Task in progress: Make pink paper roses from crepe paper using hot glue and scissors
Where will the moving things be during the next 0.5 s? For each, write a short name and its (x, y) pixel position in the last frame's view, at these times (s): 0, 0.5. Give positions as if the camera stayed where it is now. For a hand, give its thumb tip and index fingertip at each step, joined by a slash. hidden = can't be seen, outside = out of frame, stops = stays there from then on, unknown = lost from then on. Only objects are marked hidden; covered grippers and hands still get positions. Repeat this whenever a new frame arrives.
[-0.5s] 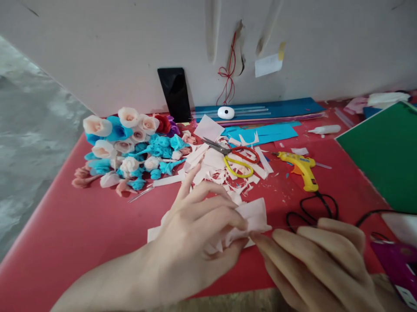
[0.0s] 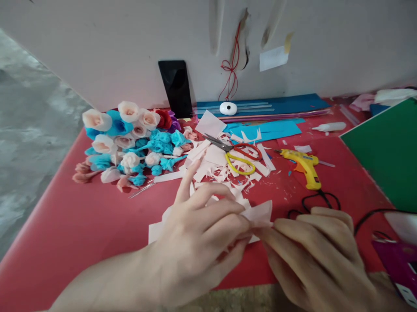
right hand: (271, 241)/(258, 230) (277, 247)/(268, 229)

